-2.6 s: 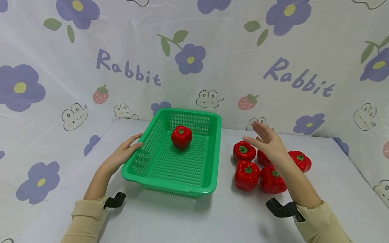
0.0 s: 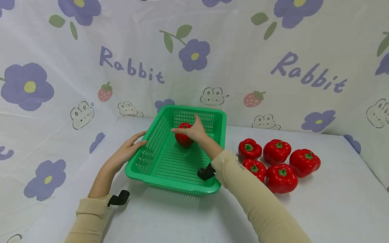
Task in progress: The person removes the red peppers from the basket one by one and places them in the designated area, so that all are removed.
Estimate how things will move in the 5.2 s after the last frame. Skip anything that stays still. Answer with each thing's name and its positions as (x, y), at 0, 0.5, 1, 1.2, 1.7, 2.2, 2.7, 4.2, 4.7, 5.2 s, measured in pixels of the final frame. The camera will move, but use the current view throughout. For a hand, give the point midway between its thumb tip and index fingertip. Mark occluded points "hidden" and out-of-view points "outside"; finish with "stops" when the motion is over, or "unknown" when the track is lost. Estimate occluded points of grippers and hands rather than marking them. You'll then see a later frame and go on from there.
red bell pepper: (184, 136) (185, 136) (183, 138) (181, 136) (179, 135) (183, 128) (202, 127) hidden (324, 192) (323, 191)
right hand: (189, 121) (189, 127) (185, 133) (185, 131) (182, 130) (187, 122) (204, 122) unknown

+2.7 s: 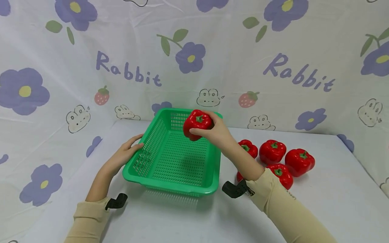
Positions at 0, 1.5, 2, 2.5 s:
red bell pepper: (198, 125) hidden (317, 187) (316, 186)

